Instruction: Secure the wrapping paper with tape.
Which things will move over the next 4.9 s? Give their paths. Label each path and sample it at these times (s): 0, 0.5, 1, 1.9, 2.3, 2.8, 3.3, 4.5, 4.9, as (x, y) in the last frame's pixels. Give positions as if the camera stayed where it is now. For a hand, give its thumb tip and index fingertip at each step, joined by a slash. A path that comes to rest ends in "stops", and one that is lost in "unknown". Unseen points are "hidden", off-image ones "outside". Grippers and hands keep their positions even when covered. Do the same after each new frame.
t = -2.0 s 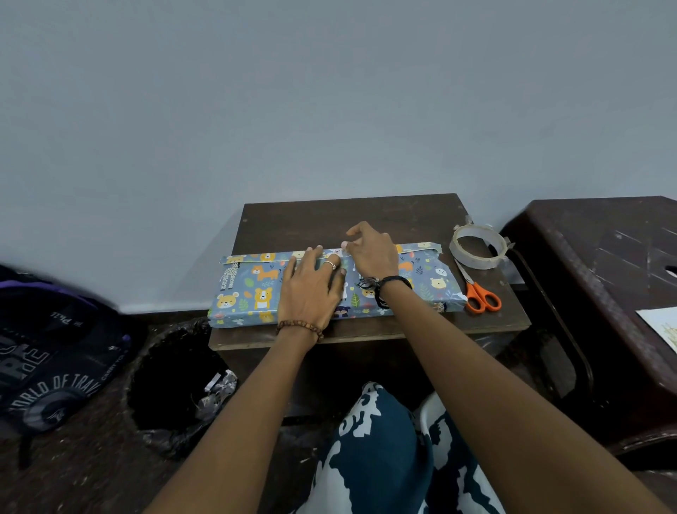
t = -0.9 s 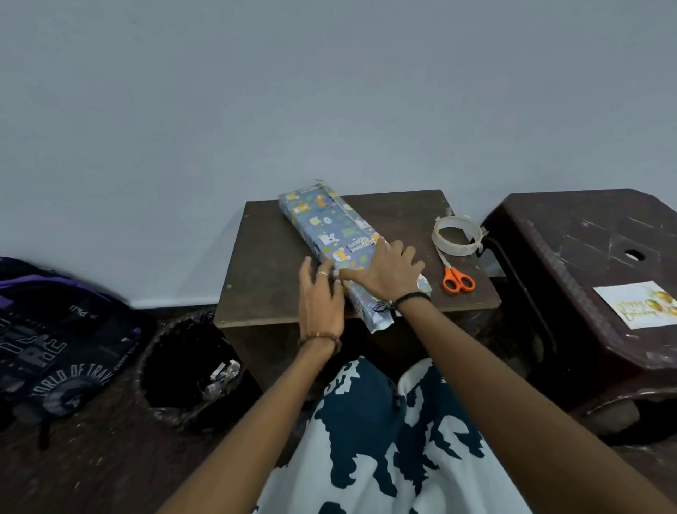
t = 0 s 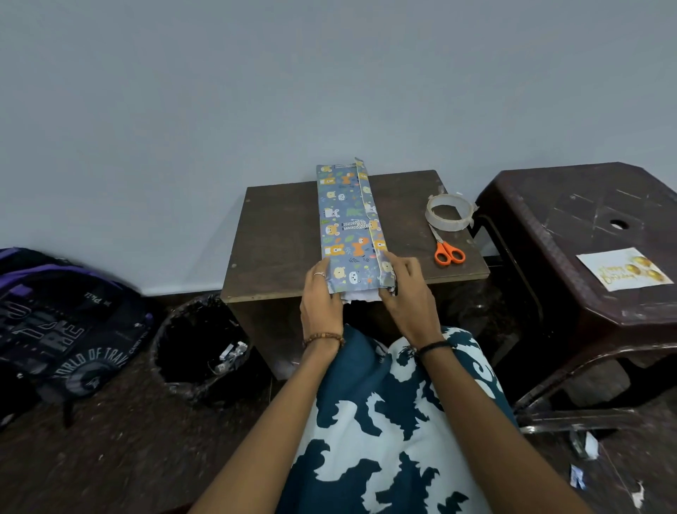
left hand: (333, 284)/(326, 254) (329, 283)/(316, 259) (329, 287)/(320, 264) (330, 293)/(334, 276) (327, 294)/(339, 282) (343, 287)/(330, 271) (327, 287)/(330, 268) (329, 295)/(318, 281) (333, 296)/(323, 283)
right hand: (382, 282)/(383, 249) (384, 272)/(383, 258) (393, 280)/(390, 268) (398, 278)/(392, 270) (387, 277)/(391, 270) (375, 293)/(388, 267) (394, 281)/(387, 265) (380, 293)/(388, 267) (379, 293)/(388, 265)

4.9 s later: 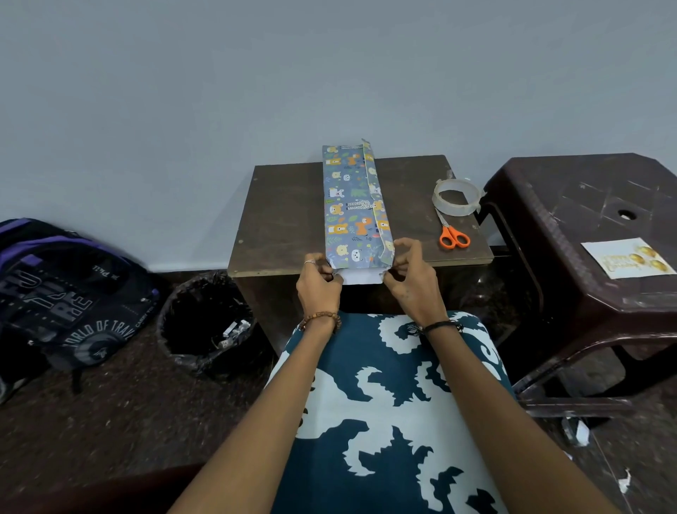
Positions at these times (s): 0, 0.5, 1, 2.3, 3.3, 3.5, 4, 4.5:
left hand: (337, 275)/(328, 262) (330, 269)/(329, 257) (338, 255)/(331, 241) (331, 260)/(335, 247) (332, 250)/(338, 251) (336, 246)/(328, 255) (338, 252)/(328, 255) (335, 255)/(327, 254)
right hand: (383, 274)/(393, 246) (396, 266)/(393, 243) (390, 256)/(391, 245) (394, 263)/(382, 241) (386, 247)/(386, 239) (384, 248)/(387, 239) (386, 250)/(388, 236) (386, 251)/(389, 231)

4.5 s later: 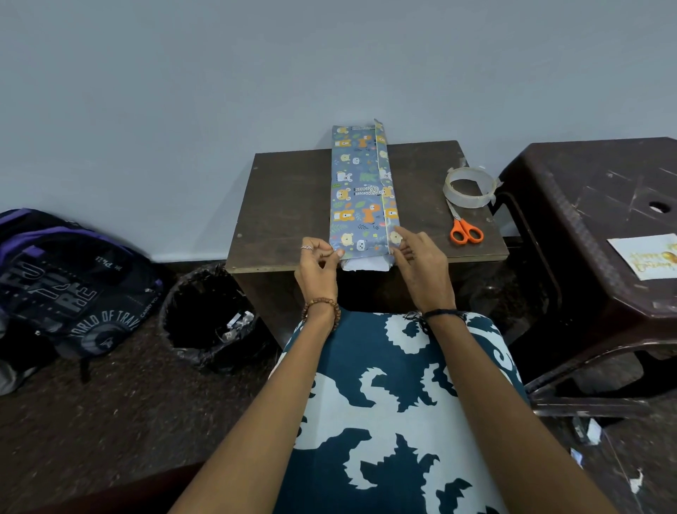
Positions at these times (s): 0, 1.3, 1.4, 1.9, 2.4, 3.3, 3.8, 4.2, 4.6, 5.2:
left hand: (338, 250)/(329, 250) (335, 247)/(329, 250) (335, 248)/(329, 253) (335, 249)/(323, 259) (336, 251)/(325, 259) (332, 260)/(338, 256) (341, 253)/(338, 250) (344, 243)/(339, 241) (381, 251)/(381, 200) (377, 235)/(381, 205)
right hand: (392, 247)/(396, 225) (391, 236)/(402, 219) (388, 239)/(400, 220) (390, 241)/(394, 225) (393, 237)/(394, 225) (397, 247)/(390, 240) (385, 260)/(387, 249) (393, 248)/(393, 247) (395, 250)/(392, 246) (396, 255)/(395, 223)

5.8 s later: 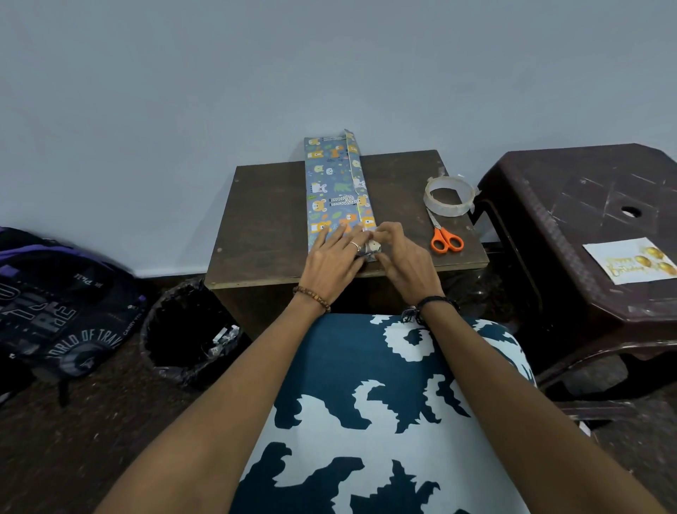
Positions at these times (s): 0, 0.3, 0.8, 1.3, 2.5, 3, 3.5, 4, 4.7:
gift box in blue animal-print wrapping paper: (337, 197) (338, 196) (339, 192) (336, 193) (313, 198) stops
roll of clear tape: (449, 196) (449, 196) (448, 191) (424, 206) stops
small piece of clear tape: hidden hidden hidden hidden hidden (410, 219) (375, 248) stops
right hand: (380, 252)/(379, 230) (389, 249)/(380, 226) (423, 201)/(431, 197) (438, 222)/(426, 213) (400, 202)/(398, 190) (406, 216)/(407, 215) (378, 248)/(380, 245) (375, 245)/(375, 244) (374, 245)/(381, 248)

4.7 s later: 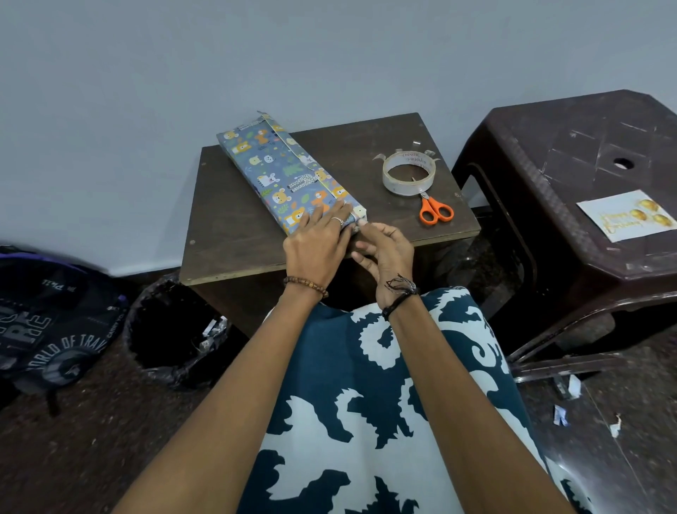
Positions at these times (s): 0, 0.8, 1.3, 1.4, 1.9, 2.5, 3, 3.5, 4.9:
gift box in blue animal-print wrapping paper: (289, 176) (290, 175) (290, 174) (291, 174) (291, 173) (288, 174) (286, 175) (269, 186) (264, 192)
left hand: (352, 233)/(350, 216) (350, 224)/(346, 220) (347, 225)/(343, 214) (345, 224)/(341, 213) (349, 220)/(338, 217) (354, 226)/(345, 222) (354, 231)/(347, 229) (354, 235)/(359, 191) (348, 239)/(364, 216)
right hand: (359, 222)/(367, 225) (359, 223)/(363, 222) (357, 223)/(359, 224) (356, 223)/(358, 223) (356, 222)/(380, 218) (358, 216)/(363, 222) (376, 204)/(366, 215) (385, 167)/(390, 157) (386, 158)/(384, 164)

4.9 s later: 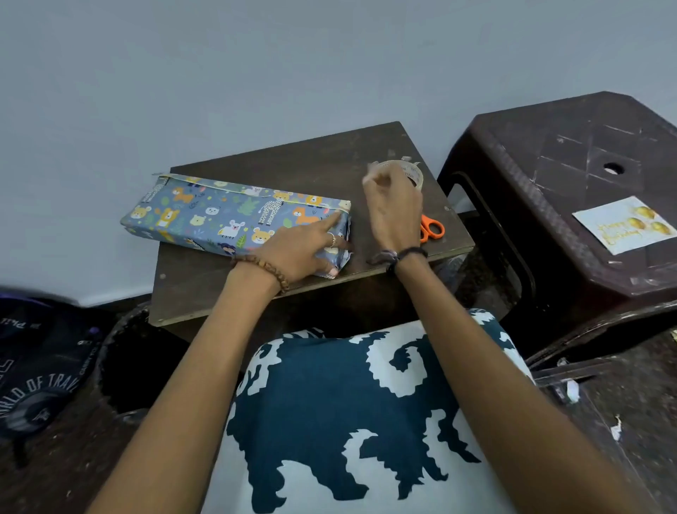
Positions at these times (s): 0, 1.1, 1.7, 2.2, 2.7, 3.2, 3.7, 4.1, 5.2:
small piece of clear tape: (371, 170) (365, 252) (359, 251) (343, 260) (336, 261) (338, 261) (336, 261) (336, 262) (330, 259)
left hand: (335, 266)/(350, 238) (327, 267)/(344, 234) (324, 267)/(337, 246) (326, 266)/(339, 244) (326, 266)/(345, 228) (326, 267)/(338, 238) (326, 265)/(348, 223) (327, 267)/(346, 231) (324, 262)/(350, 231)
right hand: (371, 176)/(369, 182) (355, 253)/(354, 254) (349, 256)/(345, 255) (340, 258)/(339, 254) (334, 256)/(345, 255) (334, 254)/(353, 284) (335, 256)/(350, 255) (336, 258)/(360, 258) (323, 251)/(353, 251)

